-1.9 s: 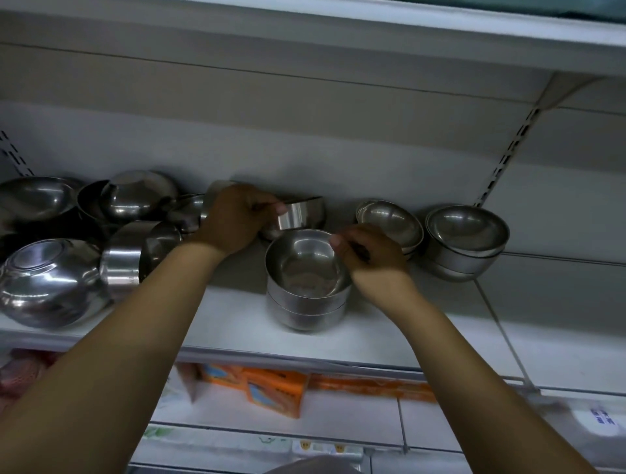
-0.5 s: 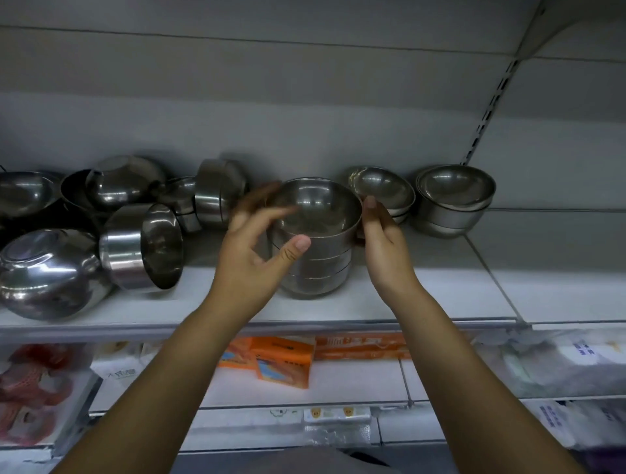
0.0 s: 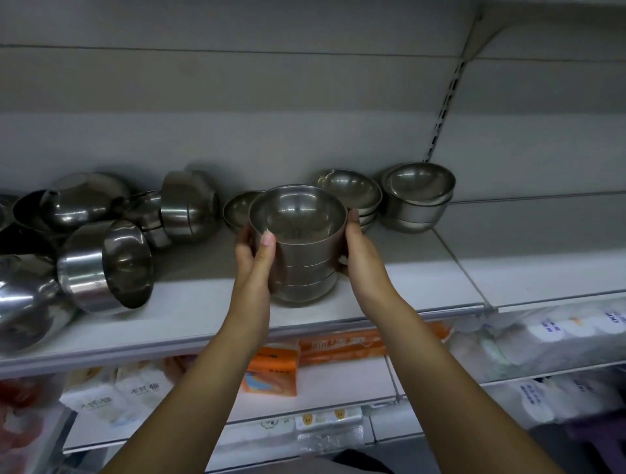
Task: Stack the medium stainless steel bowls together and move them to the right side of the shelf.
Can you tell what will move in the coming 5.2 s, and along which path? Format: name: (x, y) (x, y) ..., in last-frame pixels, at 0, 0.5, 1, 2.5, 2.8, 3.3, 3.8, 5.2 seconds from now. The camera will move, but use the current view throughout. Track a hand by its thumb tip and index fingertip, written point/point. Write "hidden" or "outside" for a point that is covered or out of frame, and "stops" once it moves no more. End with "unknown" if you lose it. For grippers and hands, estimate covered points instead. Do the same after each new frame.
stack of two medium steel bowls: (301, 277) (344, 272) (341, 281) (255, 278) stops
medium steel bowl: (297, 227) (343, 222) (334, 233) (244, 241) stops
medium steel bowl: (189, 206) (189, 206) (189, 206) (189, 206) (185, 208) (196, 206) (186, 147) (192, 205)
left hand: (273, 234)/(260, 215) (316, 227)/(303, 211) (290, 211)/(321, 205) (172, 192)/(185, 201) (179, 176)/(164, 192) (192, 180)/(178, 198) (168, 142)/(176, 152) (193, 208)/(200, 214)
right hand: (352, 211)/(325, 215) (393, 208)/(377, 221) (379, 209)/(369, 204) (291, 189)/(275, 206) (275, 193)/(274, 198) (276, 199)/(271, 208) (280, 192)/(270, 204) (289, 180)/(271, 188)

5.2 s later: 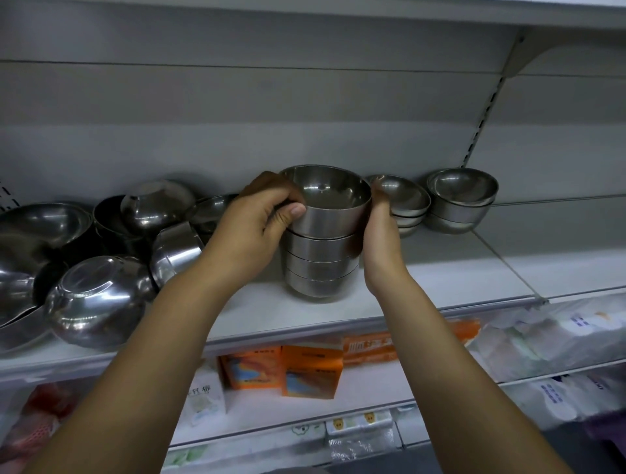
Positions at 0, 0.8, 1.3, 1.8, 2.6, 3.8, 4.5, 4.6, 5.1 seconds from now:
stack of two medium steel bowls: (320, 278) (320, 278) (320, 278) (320, 278) (320, 278) (320, 278) (326, 284) (328, 287) (407, 291)
medium steel bowl: (322, 248) (322, 248) (322, 248) (322, 248) (322, 248) (322, 248) (329, 255) (333, 256) (424, 260)
medium steel bowl: (325, 200) (367, 208) (367, 208) (367, 208) (367, 208) (367, 208) (335, 215) (336, 214) (465, 213)
medium steel bowl: (177, 252) (177, 252) (183, 252) (187, 252) (232, 158) (321, 175) (330, 178) (337, 178) (439, 177)
left hand: (297, 206)/(299, 213) (244, 236)/(213, 223) (217, 248)/(170, 251) (227, 258)/(177, 254) (204, 167)/(205, 166) (294, 176)/(290, 169) (310, 208)/(297, 192) (312, 206)/(299, 195) (437, 204)/(403, 196)
right hand: (372, 182)/(346, 190) (366, 189)/(361, 190) (357, 198)/(360, 197) (358, 197)/(357, 198) (372, 172)/(368, 166) (372, 173)/(360, 168) (382, 185)/(339, 194) (387, 187)/(345, 192) (518, 192)/(458, 193)

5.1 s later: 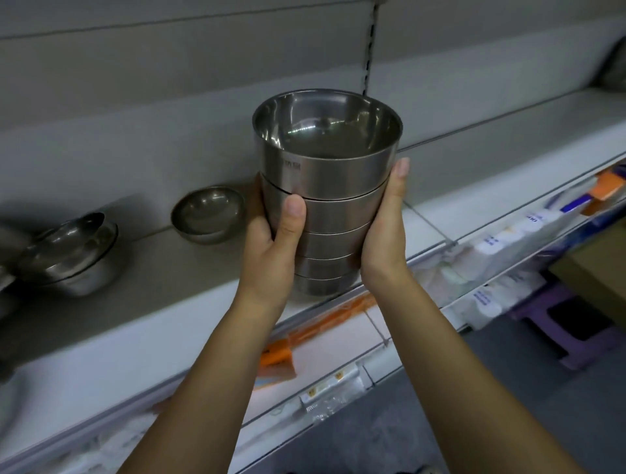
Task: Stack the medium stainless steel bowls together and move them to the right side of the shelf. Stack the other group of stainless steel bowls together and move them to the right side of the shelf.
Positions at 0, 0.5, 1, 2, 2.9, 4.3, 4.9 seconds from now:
stack of two medium steel bowls: (327, 275) (559, 243) outside outside (589, 108) (572, 96) (572, 96)
medium steel bowl: (329, 245) (596, 209) outside outside (604, 86) (586, 74) (586, 74)
medium steel bowl: (327, 214) outside outside outside outside (598, 55) (598, 55)
medium steel bowl: (327, 144) outside outside outside (619, 34) (599, 29) (599, 29)
left hand: (310, 193)/(290, 177) outside/(563, 129) outside outside outside/(589, 54) (580, 108)/(557, 98) (537, 189)/(492, 183)
right hand: (400, 155)/(344, 164) outside outside outside outside/(605, 50) (617, 91)/(614, 84) (550, 168)/(536, 150)

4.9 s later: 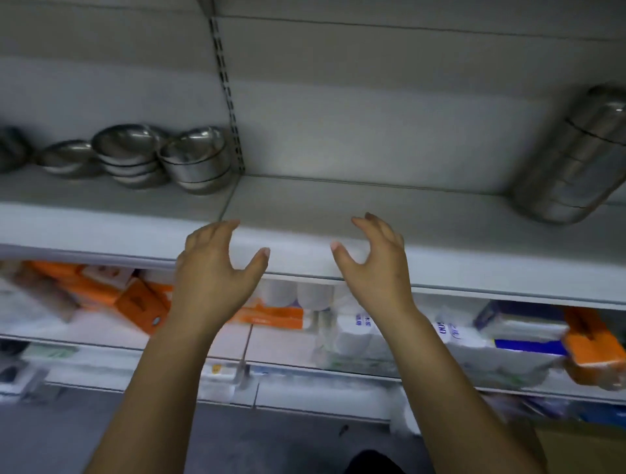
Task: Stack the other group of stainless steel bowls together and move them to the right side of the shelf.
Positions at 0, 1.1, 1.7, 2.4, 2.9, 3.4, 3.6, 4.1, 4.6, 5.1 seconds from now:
small steel bowl: (68, 158) (68, 158) (63, 157) (78, 101) (112, 133) (114, 151) stops
small steel bowl: (193, 147) (193, 147) (193, 147) (193, 147) (193, 147) (193, 147) (190, 145) (163, 126) (104, 115) (103, 121)
left hand: (257, 248)/(230, 222) (23, 190)/(14, 180) (57, 184)/(61, 176) (63, 129)/(61, 118) (95, 155)/(95, 139) (85, 149)/(87, 120) (90, 155)/(86, 122) (97, 157)/(86, 123) (75, 150)/(71, 118) (88, 158)/(85, 122)
right hand: (330, 243)/(346, 219) (76, 205)/(96, 190) (93, 183)/(116, 160) (124, 143)/(132, 142) (119, 140)/(118, 141) (151, 152)/(161, 151) (164, 157)/(174, 165) (149, 126)/(150, 129) (105, 125)/(102, 127) (123, 140)/(144, 130)

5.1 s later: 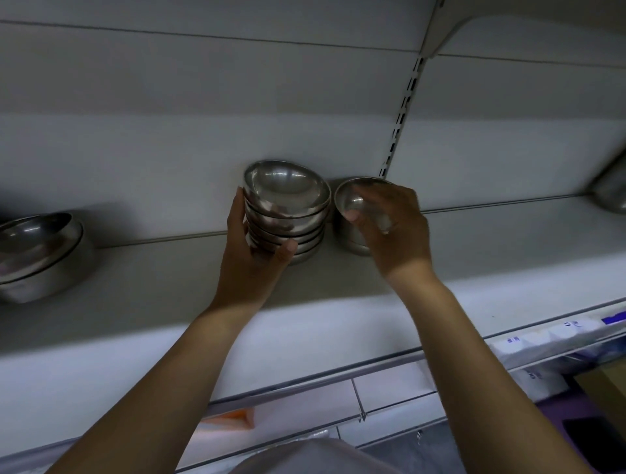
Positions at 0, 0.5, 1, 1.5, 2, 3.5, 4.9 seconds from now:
small steel bowl: (285, 225) (285, 225) (285, 225) (285, 225) (285, 225) (285, 225) (303, 226)
small steel bowl: (287, 190) (287, 190) (287, 190) (287, 190) (287, 190) (287, 190) (303, 209)
medium steel bowl: (359, 207) (372, 208) (390, 200) (294, 288) (174, 274) (181, 252) (181, 252)
small steel bowl: (355, 246) (355, 246) (355, 246) (355, 246) (355, 246) (364, 148) (304, 177)
left hand: (298, 241)/(244, 190) (301, 244)/(243, 195) (273, 223)/(227, 196) (160, 237)/(171, 240) (83, 274)/(99, 274) (275, 193)/(258, 177) (268, 186)/(276, 184)
right hand: (350, 211)/(355, 193) (370, 236)/(374, 232) (390, 240)/(392, 230) (288, 338)/(301, 329) (176, 314)/(186, 304) (375, 182)/(369, 175) (346, 184)/(312, 189)

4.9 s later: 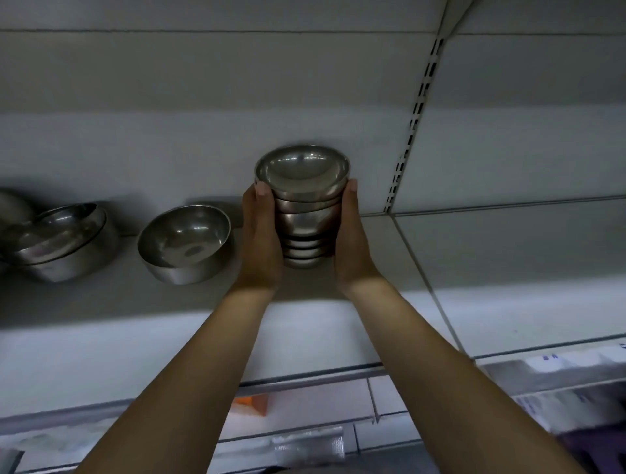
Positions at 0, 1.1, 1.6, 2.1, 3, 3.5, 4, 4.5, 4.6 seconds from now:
small steel bowl: (305, 223) outside outside outside outside outside outside outside outside
stack of small steel bowls: (305, 251) (596, 443) outside outside outside outside outside outside outside
small steel bowl: (305, 205) outside outside outside outside outside outside outside outside
small steel bowl: (302, 173) outside outside outside outside outside outside outside outside
left hand: (264, 182)/(280, 179) outside/(612, 279) outside outside outside outside outside outside outside
right hand: (348, 181)/(318, 185) outside unknown

